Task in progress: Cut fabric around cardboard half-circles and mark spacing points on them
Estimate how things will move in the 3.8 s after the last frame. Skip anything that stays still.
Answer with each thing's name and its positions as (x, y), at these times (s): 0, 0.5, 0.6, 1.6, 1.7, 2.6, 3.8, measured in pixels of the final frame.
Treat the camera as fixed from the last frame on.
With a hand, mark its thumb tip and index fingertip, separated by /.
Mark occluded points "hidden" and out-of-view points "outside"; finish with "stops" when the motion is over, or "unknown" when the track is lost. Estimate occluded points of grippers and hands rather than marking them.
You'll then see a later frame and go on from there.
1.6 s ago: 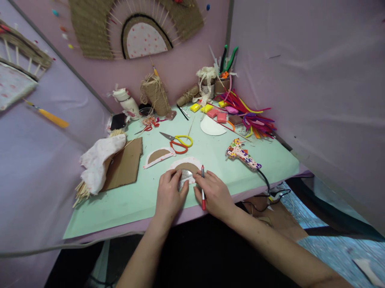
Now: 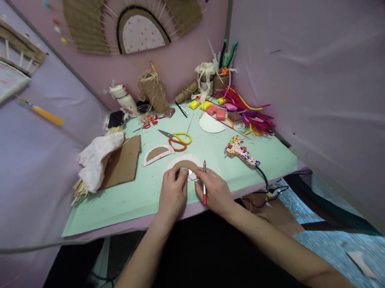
red and grey pen: (205, 182) (205, 183) (204, 183) (196, 160) stops
right hand: (198, 181)/(191, 172) (198, 182)/(191, 172) (198, 182)/(191, 172) (189, 160)/(189, 163) (189, 160)/(189, 164) (191, 157)/(191, 161) (189, 160)/(188, 163)

